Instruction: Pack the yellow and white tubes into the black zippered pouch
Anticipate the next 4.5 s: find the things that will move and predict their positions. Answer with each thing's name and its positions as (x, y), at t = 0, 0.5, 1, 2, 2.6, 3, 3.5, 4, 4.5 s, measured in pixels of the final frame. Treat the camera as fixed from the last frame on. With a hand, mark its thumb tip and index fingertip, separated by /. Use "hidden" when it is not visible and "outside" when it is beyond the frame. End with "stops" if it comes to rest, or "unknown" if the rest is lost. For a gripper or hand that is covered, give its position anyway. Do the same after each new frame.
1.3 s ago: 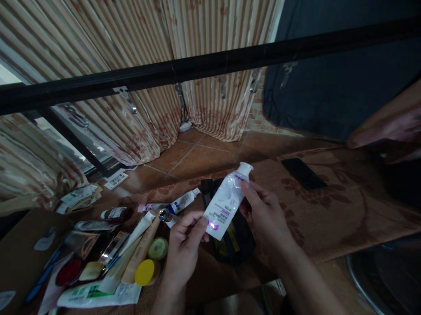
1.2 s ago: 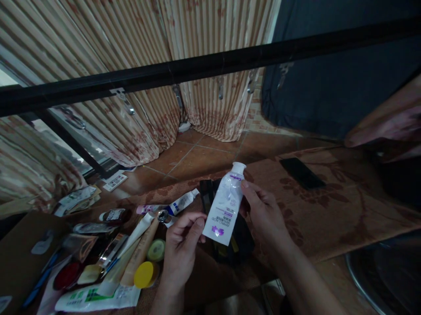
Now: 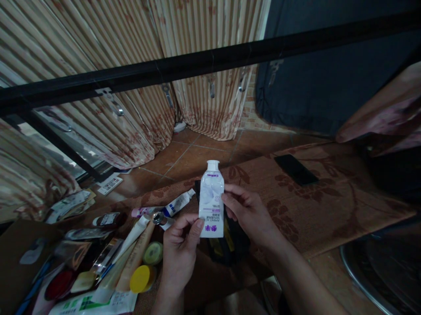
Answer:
white tube with purple print: (212, 201) (213, 203) (215, 203) (214, 204) (210, 200) (235, 206) (239, 206) (222, 220) (224, 222)
black zippered pouch: (228, 234) (228, 234) (228, 234) (228, 234) (228, 234) (228, 234) (228, 234) (199, 229) (191, 235)
left hand: (204, 221)/(205, 221) (207, 224)/(208, 229) (211, 226)/(212, 236) (213, 228)/(213, 238) (218, 237)/(214, 227) (209, 228)/(204, 211) (209, 228)/(197, 200) (200, 222)/(194, 208) (200, 222)/(196, 213)
right hand: (221, 194)/(213, 195) (221, 195)/(213, 196) (222, 195)/(216, 196) (222, 196)/(216, 196) (212, 205)/(210, 189) (227, 191)/(222, 195) (233, 192)/(232, 193) (223, 205)/(223, 188) (228, 205)/(225, 195)

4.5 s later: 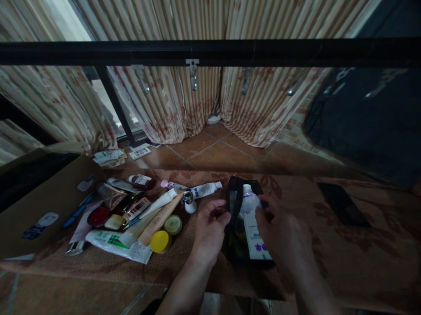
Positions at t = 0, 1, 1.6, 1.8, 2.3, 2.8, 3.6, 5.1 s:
white tube with purple print: (253, 224) (254, 236) (251, 222) (250, 216) hidden hidden hidden hidden
black zippered pouch: (239, 222) (247, 223) (249, 222) (253, 222) (253, 222) (251, 223) (251, 221) (251, 212)
left hand: (231, 214)/(228, 204) (235, 215)/(233, 208) (234, 214)/(233, 208) (231, 213)/(231, 207) (235, 218)/(231, 206) (237, 218)/(233, 208) (245, 219)/(238, 206) (247, 237)/(249, 236)
right hand: (262, 210)/(260, 199) (253, 228)/(245, 214) (258, 214)/(253, 208) (268, 205)/(264, 202) (263, 207)/(261, 206) (254, 214)/(252, 199) (254, 200)/(248, 201) (253, 197)/(250, 203)

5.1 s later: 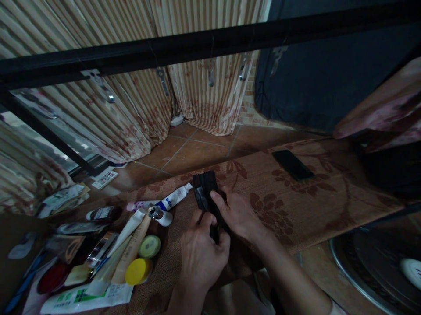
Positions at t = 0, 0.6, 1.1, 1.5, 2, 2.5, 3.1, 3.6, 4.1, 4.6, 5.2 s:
black zippered pouch: (210, 207) (215, 224) (210, 227) (206, 224) (204, 223) (203, 223) (200, 210) (213, 197) (219, 201) stops
left hand: (217, 231)/(218, 229) (199, 238)/(205, 243) (193, 235)/(201, 240) (186, 227)/(193, 227) (186, 223)/(191, 222) (183, 225)/(192, 226) (181, 218)/(184, 206) (198, 225)/(195, 207) (207, 227)/(196, 200) (216, 225)/(209, 198) (209, 218)/(202, 185)
right hand: (214, 191)/(216, 196) (232, 213)/(205, 205) (230, 218)/(209, 216) (227, 208)/(209, 202) (225, 207)/(221, 208) (225, 214)/(212, 214) (220, 202)/(214, 205) (223, 194)/(223, 195) (233, 186)/(234, 187) (233, 193)/(230, 192) (238, 192)/(236, 199)

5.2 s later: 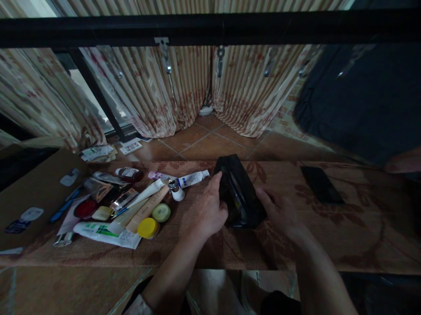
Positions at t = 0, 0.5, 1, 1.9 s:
left hand: (220, 205)/(222, 173) (218, 203)/(221, 180) (216, 201)/(214, 178) unknown
right hand: (257, 189)/(251, 197) (253, 190)/(246, 181) (257, 186)/(252, 179) (245, 234)/(242, 238)

